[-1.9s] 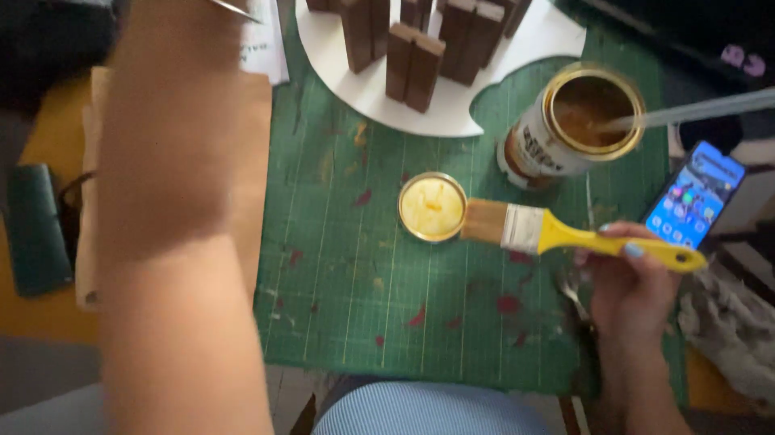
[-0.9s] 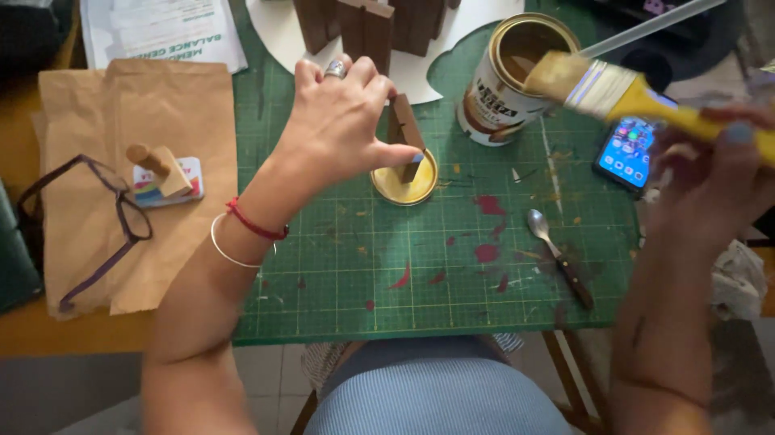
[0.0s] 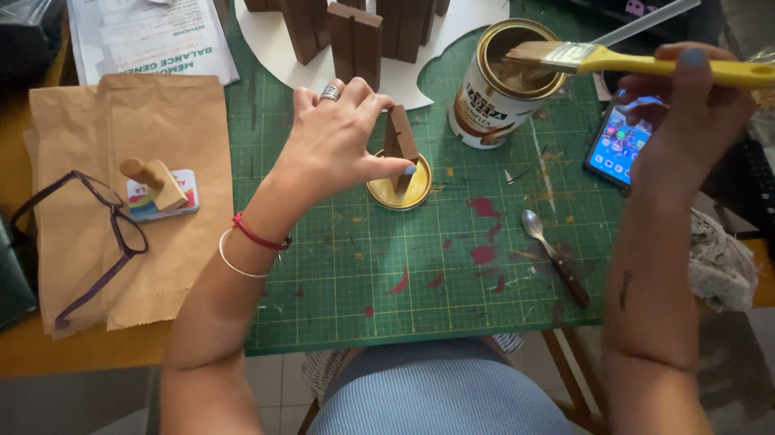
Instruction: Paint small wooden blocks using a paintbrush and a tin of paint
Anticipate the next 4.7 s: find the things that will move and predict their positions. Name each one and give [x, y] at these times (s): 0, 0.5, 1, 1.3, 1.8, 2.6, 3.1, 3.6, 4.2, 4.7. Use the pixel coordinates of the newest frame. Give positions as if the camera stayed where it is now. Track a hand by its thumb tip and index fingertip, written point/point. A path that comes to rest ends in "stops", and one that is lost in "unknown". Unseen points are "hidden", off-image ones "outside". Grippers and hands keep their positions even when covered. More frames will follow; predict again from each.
yellow-handled paintbrush: [620, 62] [645, 113] [517, 102] [523, 89] [500, 82] [510, 82] [507, 76] [523, 88] [518, 107] [504, 140]
left hand: [412, 167]/[386, 106] [406, 165]/[386, 104] [404, 168]/[395, 110] [406, 169]/[395, 110] [405, 168]/[396, 111] [399, 171]/[391, 113] [400, 171]/[390, 114] [401, 172]/[390, 115] [400, 171]/[390, 114] [387, 175]/[388, 113]
right hand: [687, 49]/[661, 57] [707, 123]/[688, 122] [577, 88]/[562, 83] [580, 69]/[564, 66] [552, 53]/[533, 57] [561, 56]/[541, 62] [557, 49]/[539, 53] [574, 67]/[556, 67] [569, 89]/[553, 86] [544, 123]/[530, 123]

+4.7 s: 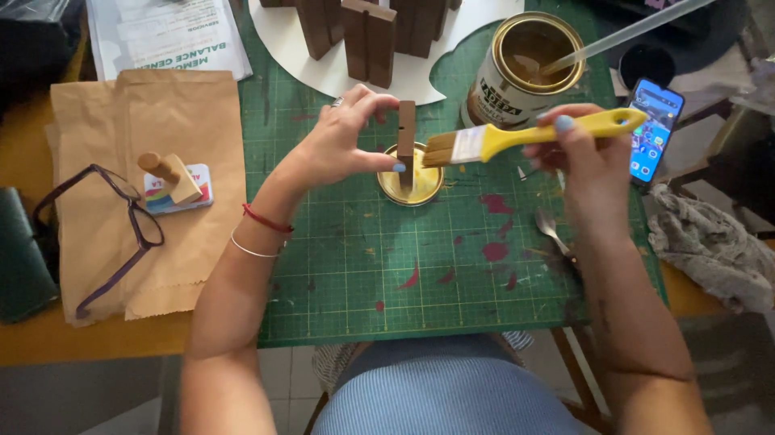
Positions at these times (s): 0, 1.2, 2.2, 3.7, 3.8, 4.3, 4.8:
yellow-handled paintbrush: [518, 137] [500, 124] [489, 158] [501, 134] [493, 142] [493, 141] [484, 150]
left hand: [399, 171]/[401, 109] [391, 167]/[397, 107] [390, 163]/[415, 111] [375, 155]/[392, 102] [375, 154]/[393, 102] [370, 158]/[391, 104] [370, 159]/[390, 106]
right hand: [560, 119]/[545, 119] [535, 108]/[520, 109] [510, 156]/[507, 149] [530, 117]/[519, 118] [516, 121]/[504, 125] [513, 121]/[504, 123] [495, 134]/[492, 133]

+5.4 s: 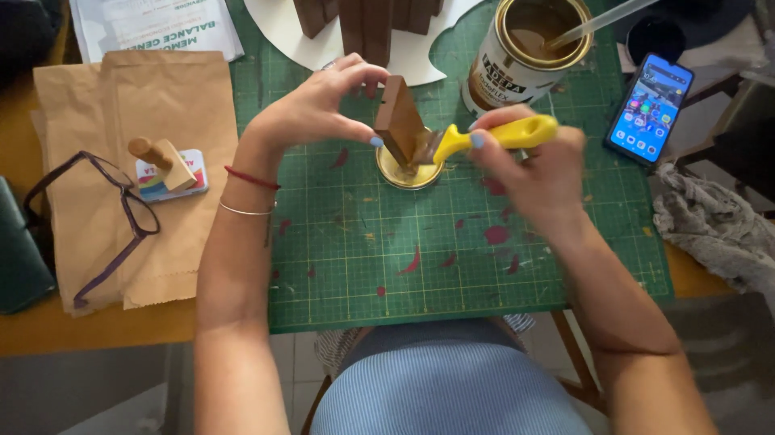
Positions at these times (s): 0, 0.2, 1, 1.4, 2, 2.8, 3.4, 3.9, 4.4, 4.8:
yellow-handled paintbrush: [467, 140] [488, 140] [485, 115] [534, 90] [492, 155] [498, 154] [533, 140] [546, 136] [556, 140] [491, 149]
left hand: [376, 141]/[391, 85] [381, 140]/[392, 85] [394, 149]/[398, 90] [401, 147]/[393, 89] [419, 146]/[385, 85] [387, 93]/[378, 100] [389, 97]/[392, 91] [385, 105]/[387, 97] [385, 103]/[384, 99] [382, 105]/[379, 100]
right hand: [477, 133]/[477, 129] [502, 128]/[501, 126] [506, 101]/[495, 104] [577, 70]/[560, 77] [506, 148]/[505, 144] [513, 146]/[511, 145] [569, 137]/[567, 135] [590, 128]/[584, 130] [601, 132]/[589, 136] [508, 146]/[503, 143]

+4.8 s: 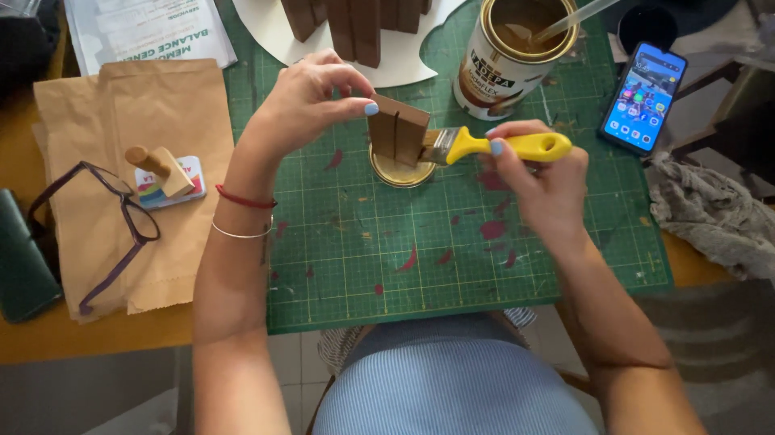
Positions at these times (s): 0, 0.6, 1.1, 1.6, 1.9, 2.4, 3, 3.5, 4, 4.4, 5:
yellow-handled paintbrush: [482, 145] [481, 146] [485, 141] [482, 151] [449, 132] [448, 144] [466, 137] [485, 137] [477, 135] stops
left hand: [374, 105]/[371, 100] [374, 104]/[372, 100] [374, 109]/[364, 108] [383, 111]/[358, 120] [389, 115]/[363, 118] [388, 113]/[363, 115] [384, 110]/[361, 113] [383, 118]/[360, 115] [384, 119]/[363, 115] [379, 115]/[365, 116] [378, 112]/[363, 109]
right hand: [498, 141]/[494, 138] [500, 140]/[492, 135] [503, 138]/[498, 133] [487, 147]/[493, 142] [451, 135]/[460, 125] [450, 151]/[457, 142] [469, 135]/[477, 129] [496, 126]/[500, 126] [481, 128]/[483, 128] [479, 130]/[480, 133] [477, 134]/[479, 136]

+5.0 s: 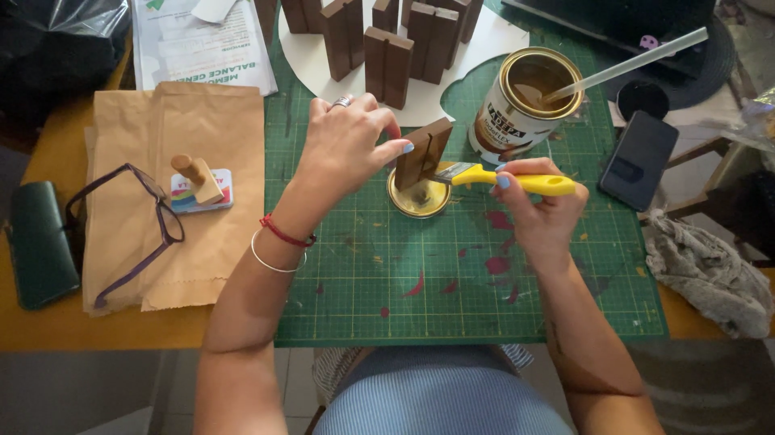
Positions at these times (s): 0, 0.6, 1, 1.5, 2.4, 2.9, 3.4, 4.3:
yellow-handled paintbrush: [490, 176] [481, 199] [456, 206] [468, 206] [460, 193] [466, 192] [492, 182] [486, 192]
right hand: [495, 173]/[496, 174] [485, 206]/[494, 200] [450, 218]/[458, 207] [468, 217]/[473, 209] [460, 212]/[465, 197] [469, 209]/[474, 198] [500, 196]/[507, 188] [496, 208]/[496, 202]

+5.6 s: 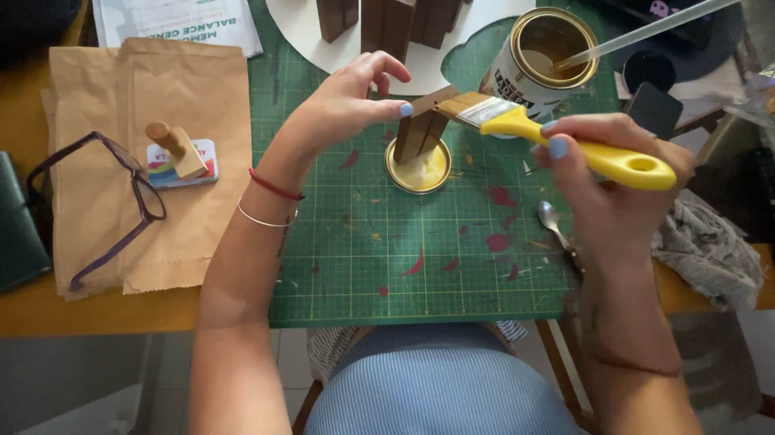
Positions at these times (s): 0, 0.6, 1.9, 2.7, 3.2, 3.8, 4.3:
yellow-handled paintbrush: [536, 133] [535, 128] [550, 96] [554, 104] [574, 146] [482, 197] [529, 186]
grooved brown wooden block: [423, 124] [424, 128] [417, 132] [420, 131] [425, 131] [424, 128] [409, 107]
left hand: [405, 107]/[407, 87] [409, 121]/[413, 93] [411, 152]/[433, 87] [408, 146]/[421, 90] [422, 148]/[416, 92] [439, 133]/[404, 86] [409, 79]/[381, 72]
right hand: [551, 129]/[548, 130] [556, 125]/[549, 125] [610, 92]/[592, 83] [608, 101]/[593, 95] [608, 150]/[603, 146] [492, 206]/[491, 201] [554, 195]/[546, 186]

